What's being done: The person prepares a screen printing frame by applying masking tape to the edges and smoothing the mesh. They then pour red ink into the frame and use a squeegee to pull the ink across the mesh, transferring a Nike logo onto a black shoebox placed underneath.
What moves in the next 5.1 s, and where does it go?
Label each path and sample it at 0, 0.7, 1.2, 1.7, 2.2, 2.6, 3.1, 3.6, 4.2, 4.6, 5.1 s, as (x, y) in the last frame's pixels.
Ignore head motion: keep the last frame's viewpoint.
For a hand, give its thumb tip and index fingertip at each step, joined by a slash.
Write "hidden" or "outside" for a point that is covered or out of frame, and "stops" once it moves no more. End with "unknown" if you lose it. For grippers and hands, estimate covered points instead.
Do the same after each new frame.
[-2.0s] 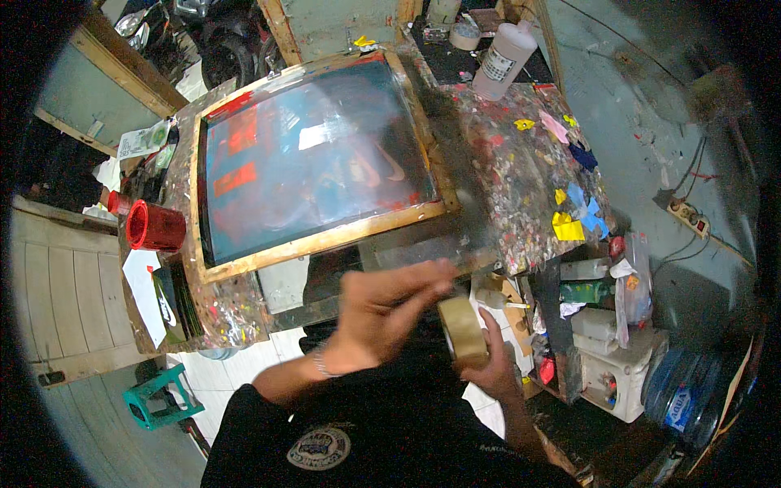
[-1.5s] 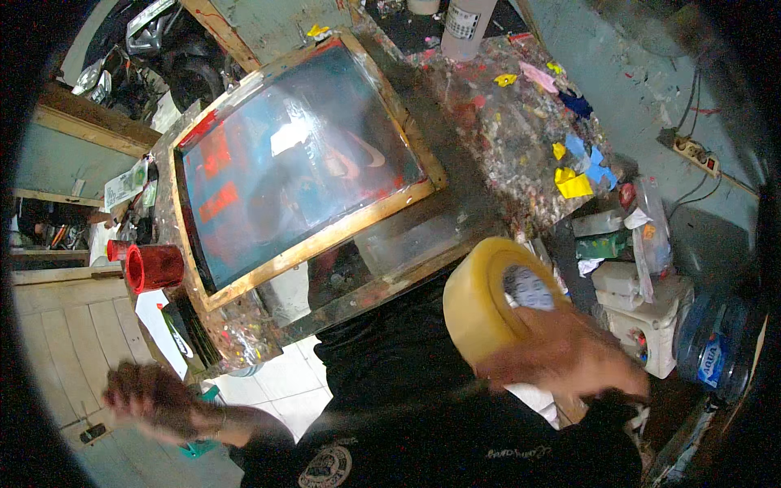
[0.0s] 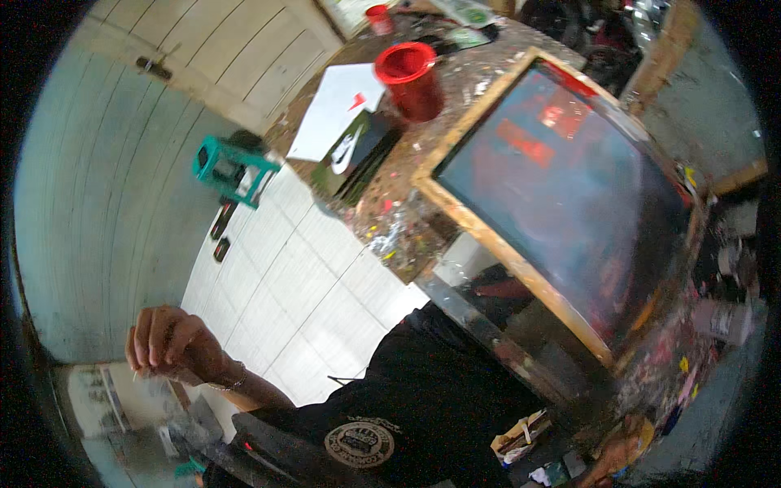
roll of clear yellowish tape: (635, 439) (629, 438) (629, 438) (629, 438) (629, 438) (629, 438) (629, 438) (629, 438) (622, 436) (596, 478) (541, 444)
strip of clear tape: (183, 437) (246, 446) (488, 444) (635, 223) (626, 215) (628, 214) (634, 223) (626, 209) stops
left hand: (135, 372)/(140, 372) (135, 353)/(136, 346) (282, 193)/(261, 171) (586, 172)/(582, 168) (590, 174)/(584, 167) (590, 177)/(585, 169) (617, 236)/(629, 210) (549, 162)/(556, 132) (572, 376)/(588, 361) outside/(625, 470) (535, 452)/(551, 447)
right hand: (619, 419)/(635, 403) outside outside/(625, 470) (664, 266)/(662, 269) (659, 249)/(669, 245) (660, 247)/(667, 242) (632, 234)/(650, 231) (653, 353)/(672, 352) (635, 416)/(634, 418) outside (528, 456)/(564, 447)

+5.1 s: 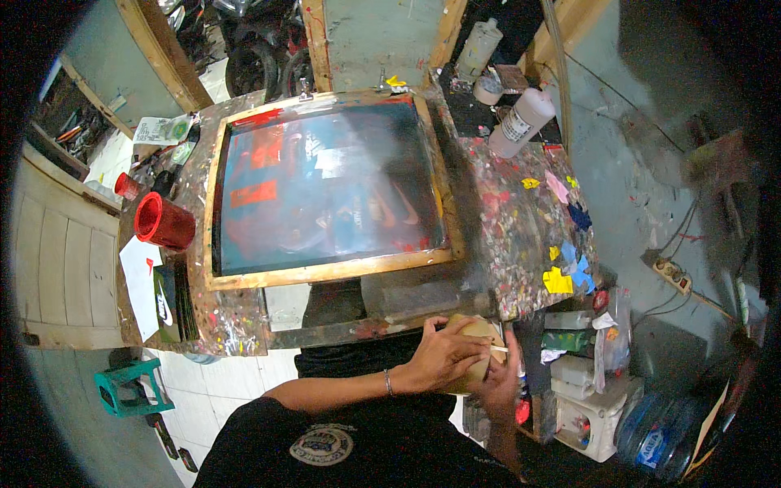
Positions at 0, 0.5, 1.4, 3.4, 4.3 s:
roll of clear yellowish tape: (473, 354) (441, 377) (481, 323) (587, 226) (587, 226)
strip of clear tape: hidden (445, 280) (324, 380) (334, 201) (369, 143)
left hand: (476, 363)/(485, 348) (431, 218)/(447, 205) (99, 338)/(109, 332) (206, 210)/(201, 199) (327, 155)/(317, 149)
right hand: (470, 372)/(496, 337) (442, 365)/(432, 340) (473, 342)/(471, 318) (422, 184)/(420, 180) (417, 145)/(420, 137)

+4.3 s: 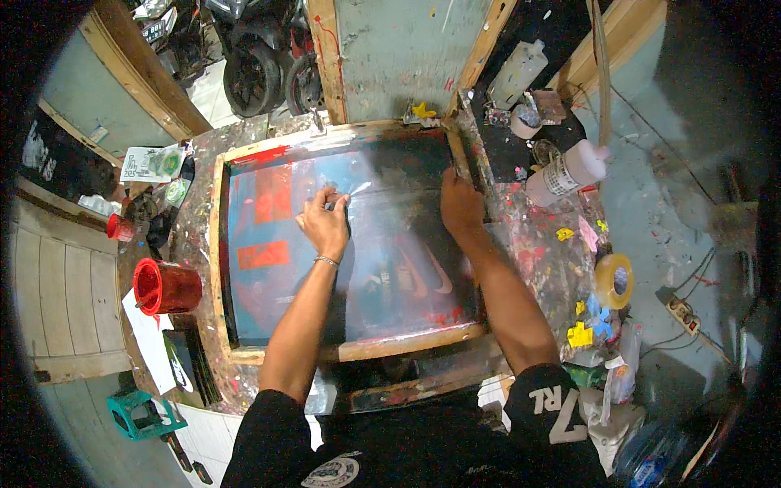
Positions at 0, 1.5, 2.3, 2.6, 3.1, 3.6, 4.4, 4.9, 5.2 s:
strip of clear tape: (394, 185) (416, 172) (416, 174) (416, 173) (416, 179) (414, 178) (407, 204) (404, 221) (404, 227)
left hand: (346, 199)/(334, 192) (383, 175)/(398, 161) (383, 181)/(392, 169) (384, 187)/(393, 170) (388, 203)/(400, 187) (384, 182)/(388, 162) (386, 217)/(391, 212) (390, 249)/(396, 241) (390, 254)/(397, 247)
right hand: (448, 189)/(450, 178) (442, 179)/(446, 173) (450, 177)/(446, 169) (455, 177)/(442, 166) (456, 181)/(444, 167) (456, 176)/(454, 174) (458, 200)/(458, 197) (460, 232)/(457, 223) (461, 241)/(460, 234)

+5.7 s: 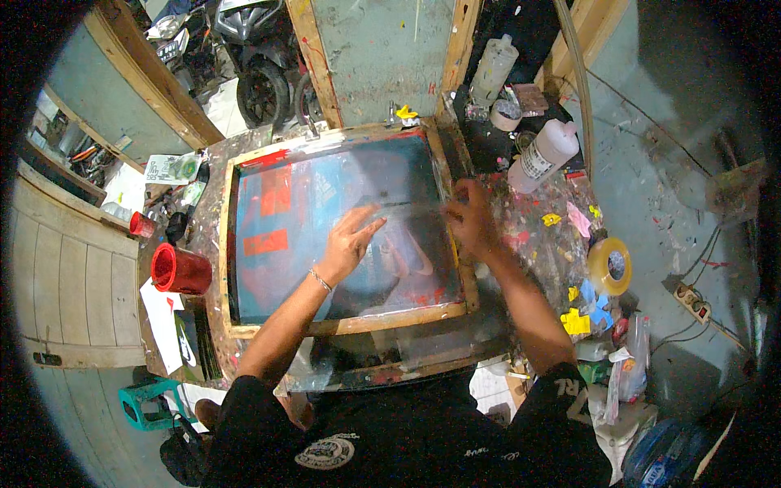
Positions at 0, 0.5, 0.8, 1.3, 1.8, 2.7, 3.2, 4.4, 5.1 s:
strip of clear tape: (405, 211) (393, 205) (388, 200) (387, 196) (384, 194) (385, 193) (387, 195) (381, 201) (392, 211)
left hand: (370, 231)/(382, 217) (344, 207)/(345, 203) (339, 200)/(337, 188) (341, 197)/(327, 187) (339, 203)/(336, 196) (351, 213)/(351, 206) (347, 214)/(341, 210) (331, 212)/(335, 205) (332, 330)/(321, 308)
right hand: (447, 216)/(446, 208) (447, 198)/(447, 181) (445, 198)/(447, 192) (441, 186)/(447, 175) (438, 188)/(448, 175) (436, 201)/(435, 197) (440, 197)/(442, 194) (434, 202)/(427, 196) (511, 347)/(512, 339)

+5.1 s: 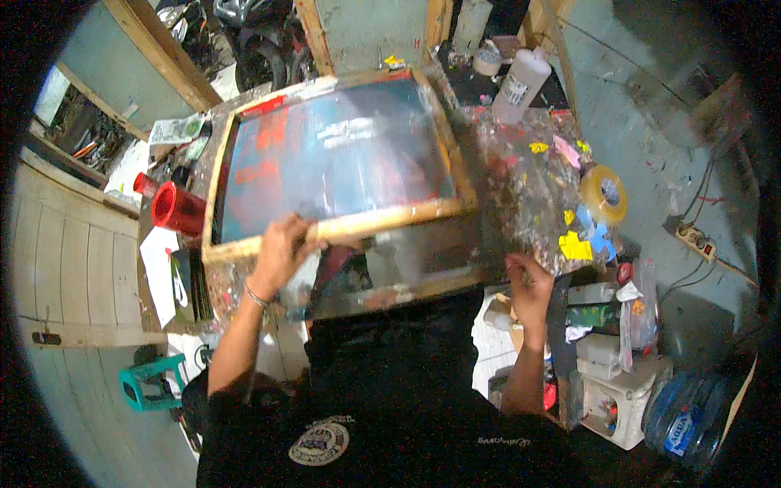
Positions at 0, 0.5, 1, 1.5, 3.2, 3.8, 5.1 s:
wooden screen printing frame: (336, 159) (333, 131) (337, 166) stops
large red ink can: (178, 210) (178, 210) (178, 210) (178, 210) (177, 213) (159, 192) (328, 150)
red ink-covered spoon: hidden hidden hidden hidden hidden (134, 193) (303, 147)
small paint-stained wooden squeegee: (565, 121) (565, 121) (565, 121) (565, 121) (565, 121) (600, 124) (423, 207)
left hand: (324, 246)/(313, 225) (292, 195)/(279, 174) (333, 252)/(322, 237) (328, 254)/(315, 241) (194, 195)/(175, 212) (172, 177)/(150, 180) (356, 185)/(299, 140)
right hand: (510, 264)/(510, 256) (452, 256)/(454, 244) (475, 263)/(475, 255) (463, 332)/(455, 338) (553, 248)/(548, 244) (597, 138)/(609, 135) (432, 221)/(420, 192)

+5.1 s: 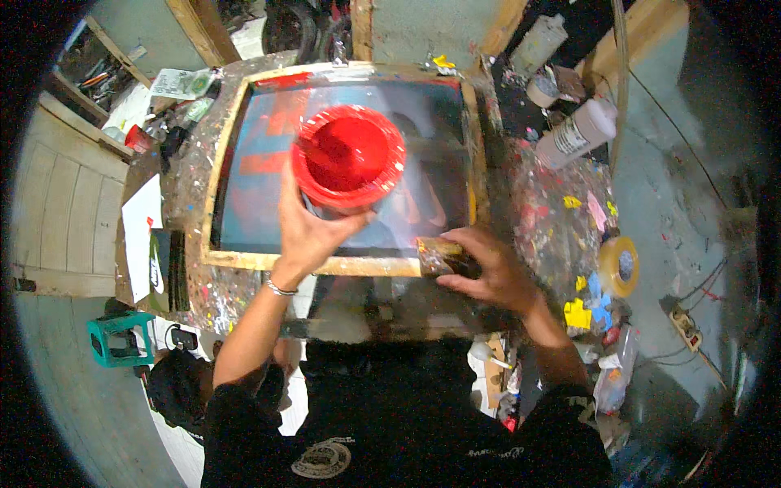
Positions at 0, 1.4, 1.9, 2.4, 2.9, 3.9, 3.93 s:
large red ink can: (348, 162) (395, 135) (387, 131) (380, 128) (368, 132) (370, 140) (370, 141)
red ink-covered spoon: (317, 154) (446, 102) (486, 112) (476, 115) (455, 111) (476, 117) (480, 118)
left hand: (374, 216)/(315, 142) (393, 184)/(363, 115) unknown
right hand: (449, 271)/(445, 238) (508, 76)/(497, 78) (537, 90)/(530, 91) (517, 90)/(513, 93) (486, 84)/(487, 88) (507, 95)/(509, 99) (509, 96)/(511, 99)

